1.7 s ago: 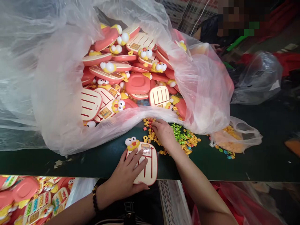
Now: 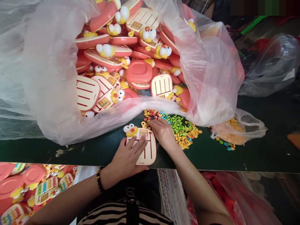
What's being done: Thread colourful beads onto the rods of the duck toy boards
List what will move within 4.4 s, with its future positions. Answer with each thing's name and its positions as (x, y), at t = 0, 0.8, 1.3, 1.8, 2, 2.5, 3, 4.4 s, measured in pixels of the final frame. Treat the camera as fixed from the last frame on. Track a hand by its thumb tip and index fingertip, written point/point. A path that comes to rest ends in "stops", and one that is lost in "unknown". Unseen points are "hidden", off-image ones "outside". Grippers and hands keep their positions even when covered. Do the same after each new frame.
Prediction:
left hand: (148, 167)/(146, 142) (146, 172)/(137, 142) (144, 170)/(135, 148) (144, 170)/(138, 143) (145, 171)/(136, 142) (145, 167)/(134, 144) (135, 165)/(133, 149) (142, 167)/(137, 145)
right hand: (151, 124)/(147, 123) (151, 145)/(146, 134) (149, 152)/(143, 141) (141, 118)/(136, 119) (143, 119)/(139, 118) (147, 148)/(146, 139) (136, 154)/(131, 143) (145, 151)/(145, 138)

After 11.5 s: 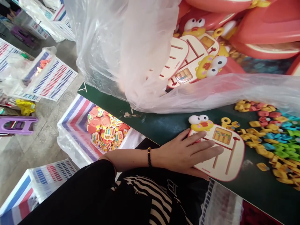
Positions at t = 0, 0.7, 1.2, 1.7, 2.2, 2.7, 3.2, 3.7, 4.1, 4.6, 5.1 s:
cream and red duck toy board: (217, 150) (219, 151) (224, 156) (216, 155) (216, 155) (221, 156) (215, 155) stops
yellow bead: hidden hidden (216, 155) hidden hidden hidden hidden hidden hidden (204, 164) (205, 166)
yellow bead: hidden hidden hidden hidden hidden (230, 150) hidden hidden hidden (207, 158) (208, 160)
left hand: (209, 178)/(219, 149) (210, 180)/(220, 151) (214, 186)/(227, 146) (210, 179)/(224, 162) (216, 187)/(223, 153) (216, 185)/(228, 147) (219, 189)/(223, 147) (217, 188)/(226, 153) (213, 184)/(221, 160) (213, 183)/(226, 148) (212, 183)/(227, 146)

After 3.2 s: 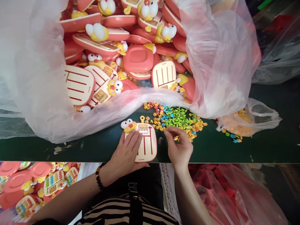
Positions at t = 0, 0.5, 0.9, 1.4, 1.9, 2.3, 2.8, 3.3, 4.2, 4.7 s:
left hand: (150, 164)/(143, 135) (147, 165)/(144, 138) (145, 164)/(143, 145) (145, 163)/(141, 136) (145, 163)/(140, 134) (144, 160)/(140, 134) (143, 163)/(141, 138) (145, 162)/(141, 135) (144, 161)/(141, 134) (148, 161)/(144, 135)
right hand: (166, 130)/(165, 127) (152, 128)/(147, 125) (154, 127)/(148, 125) (150, 132)/(145, 127) (152, 133)/(146, 127) (141, 149)/(137, 137) (162, 131)/(158, 126) (148, 136)/(146, 126) (166, 124)/(162, 119) (165, 123)/(163, 122)

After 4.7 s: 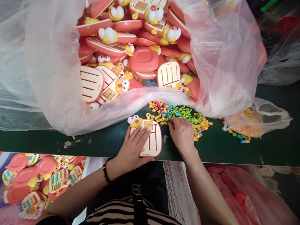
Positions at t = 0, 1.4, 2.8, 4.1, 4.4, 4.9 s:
left hand: (154, 158)/(150, 133) (152, 159)/(150, 133) (157, 157)/(157, 142) (158, 158)/(157, 143) (159, 158)/(159, 144) (156, 156)/(154, 141)
right hand: (171, 122)/(168, 120) (156, 135)/(153, 139) (157, 136)/(153, 126) (179, 118)/(175, 116) (168, 115)/(164, 115) (158, 124)/(154, 121)

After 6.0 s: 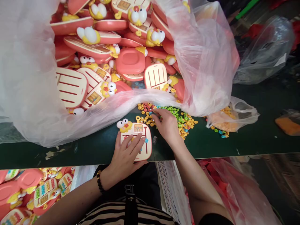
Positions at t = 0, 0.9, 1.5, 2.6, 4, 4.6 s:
blue bead: (146, 141) (140, 147) hidden (141, 148) stops
right hand: (154, 116)/(150, 113) (144, 141)/(140, 133) (147, 137)/(142, 133) (155, 132)/(150, 128) (144, 130)/(138, 126) (148, 124)/(145, 122)

